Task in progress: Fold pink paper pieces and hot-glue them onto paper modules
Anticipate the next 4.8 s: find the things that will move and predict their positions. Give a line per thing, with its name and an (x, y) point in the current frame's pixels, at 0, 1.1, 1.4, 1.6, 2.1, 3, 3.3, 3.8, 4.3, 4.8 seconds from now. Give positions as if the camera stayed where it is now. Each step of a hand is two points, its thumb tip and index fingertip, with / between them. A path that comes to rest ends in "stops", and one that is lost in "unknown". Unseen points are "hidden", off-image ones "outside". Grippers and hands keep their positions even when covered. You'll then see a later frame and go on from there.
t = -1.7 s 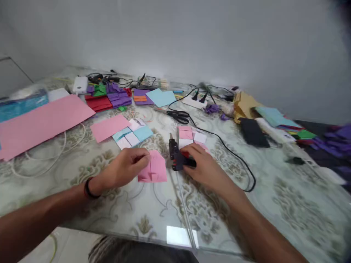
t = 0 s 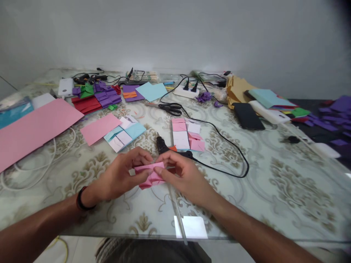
folded pink paper module: (151, 175) (149, 179) (143, 162) (144, 163) (144, 162) (139, 151) (138, 148) (141, 150) stops
black hot glue gun: (164, 148) (164, 148) (164, 148) (164, 148) (164, 148) (177, 144) (193, 147) (181, 160) (177, 162) (177, 163)
left hand: (152, 171)/(152, 163) (152, 174)/(147, 184) (145, 158)/(134, 171) (145, 157)/(136, 170) (146, 157)/(142, 166) unknown
right hand: (154, 167)/(156, 166) (153, 168)/(157, 178) (157, 168)/(152, 157) (155, 171)/(150, 172) (157, 167)/(156, 170) (180, 153)/(177, 147) (179, 151)/(188, 155) (172, 166)/(179, 169) (169, 168)/(178, 171) (168, 169)/(178, 172)

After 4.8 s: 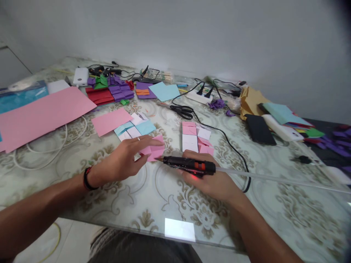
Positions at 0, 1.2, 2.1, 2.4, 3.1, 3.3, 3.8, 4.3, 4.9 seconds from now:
folded pink paper module: (154, 149) (153, 148) (153, 149) (153, 150) (153, 155) (153, 155) (151, 149) (150, 147) (149, 144)
black hot glue gun: (190, 165) (194, 164) (196, 160) (195, 163) (185, 167) (185, 167) (189, 166) stops
left hand: (144, 152)/(164, 146) (145, 150)/(160, 143) (146, 151)/(162, 145) (147, 151)/(163, 144) (145, 155)/(166, 148) (145, 154)/(166, 147) (142, 150)/(161, 141) (141, 149)/(160, 139) (141, 147)/(157, 135)
right hand: (178, 170)/(189, 174) (182, 167)/(189, 171) (183, 162)/(195, 169) (180, 164)/(190, 170) (174, 170)/(188, 175) (175, 170)/(188, 175) (180, 169)/(192, 174) (176, 166)/(190, 173) (175, 167)/(189, 174)

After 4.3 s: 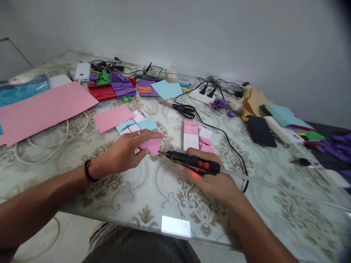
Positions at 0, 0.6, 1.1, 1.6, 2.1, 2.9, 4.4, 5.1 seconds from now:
folded pink paper module: (152, 145) (150, 141) (152, 141) (164, 160) (167, 163) (162, 166) (159, 176) (158, 174)
black hot glue gun: (193, 162) (192, 163) (174, 157) (177, 152) stops
left hand: (143, 146)/(162, 137) (143, 144)/(159, 132) (147, 148)/(161, 133) (156, 153)/(171, 144) (164, 158)/(168, 162) (165, 163)/(153, 170) (162, 177)/(158, 180) (161, 174)/(157, 178)
right hand: (178, 164)/(191, 171) (176, 165)/(190, 172) (179, 164)/(175, 159) (167, 167)/(170, 166) (168, 162)/(173, 169) (175, 158)/(176, 170) (178, 162)/(177, 166) (182, 157)/(179, 157)

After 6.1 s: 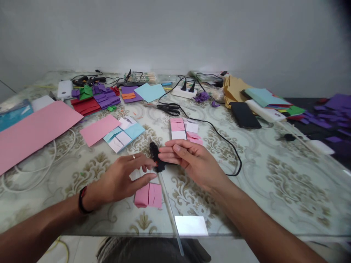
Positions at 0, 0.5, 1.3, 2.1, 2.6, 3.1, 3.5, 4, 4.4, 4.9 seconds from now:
folded pink paper module: (149, 196) (149, 196) (149, 196) (149, 196) (149, 196) (149, 196) (146, 196) (144, 188) (150, 180) (142, 162)
left hand: (154, 176)/(156, 169) (154, 172)/(159, 172) (150, 170)/(156, 175) (150, 172)/(151, 173) (148, 171)/(152, 173) (134, 156)/(136, 163) (137, 144)/(126, 158) (135, 145)/(141, 148) (150, 166)/(152, 162) (139, 153)/(139, 149)
right hand: (172, 145)/(166, 145) (160, 158)/(148, 153) (161, 166)/(147, 155) (174, 146)/(150, 149) (162, 167)/(142, 162) (159, 167)/(153, 162) (142, 209)/(139, 189) (143, 190)/(142, 182) (157, 166)/(154, 168) (165, 154)/(163, 155)

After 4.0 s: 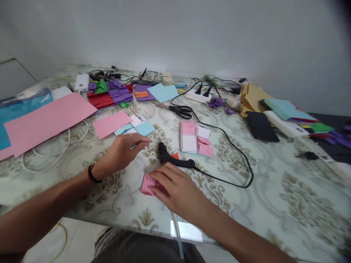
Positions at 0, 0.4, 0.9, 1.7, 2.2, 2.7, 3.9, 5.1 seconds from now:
folded pink paper module: (150, 185) (158, 178) (152, 159) (148, 149) (151, 158) (152, 160) (152, 159) (149, 152)
black hot glue gun: (166, 156) (166, 156) (166, 156) (190, 142) (188, 161) (185, 161) (188, 160) (190, 156)
left hand: (146, 142)/(151, 145) (160, 164)/(161, 160) (150, 150)/(150, 146) (146, 143)/(150, 137) (151, 149)/(155, 142) (152, 151)/(155, 145) (150, 150)/(154, 144) (147, 143)/(149, 137)
right hand: (149, 187)/(149, 179) (166, 165)/(163, 167) (175, 154)/(174, 155) (188, 150)/(186, 148) (173, 163)/(182, 171) (173, 162)/(184, 172) (177, 160)/(186, 170) (177, 155)/(186, 164)

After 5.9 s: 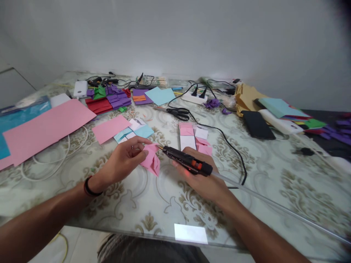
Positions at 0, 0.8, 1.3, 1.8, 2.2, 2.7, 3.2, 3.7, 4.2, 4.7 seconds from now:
folded pink paper module: (150, 159) (151, 159) (150, 158) (150, 158) (151, 158) (151, 157) (151, 155) (158, 170) (162, 188) (163, 186)
black hot glue gun: (188, 161) (187, 161) (184, 162) (182, 163) (184, 160) (183, 159) (186, 152) (172, 154) stops
left hand: (149, 151)/(153, 145) (149, 150)/(152, 144) (148, 148)/(151, 143) (150, 149)/(153, 144) (149, 148)/(152, 143) (150, 147)/(152, 142) (146, 146)/(149, 140) (155, 162)/(162, 155) (163, 178)/(172, 166) (163, 181)/(169, 166)
right hand: (174, 159)/(185, 169) (175, 161)/(186, 170) (174, 163)/(184, 171) (171, 164)/(181, 171) (170, 165)/(173, 167) (170, 163)/(175, 168) (175, 155)/(185, 161) (177, 161)/(168, 153) (164, 175)/(169, 180) (162, 172)/(170, 179)

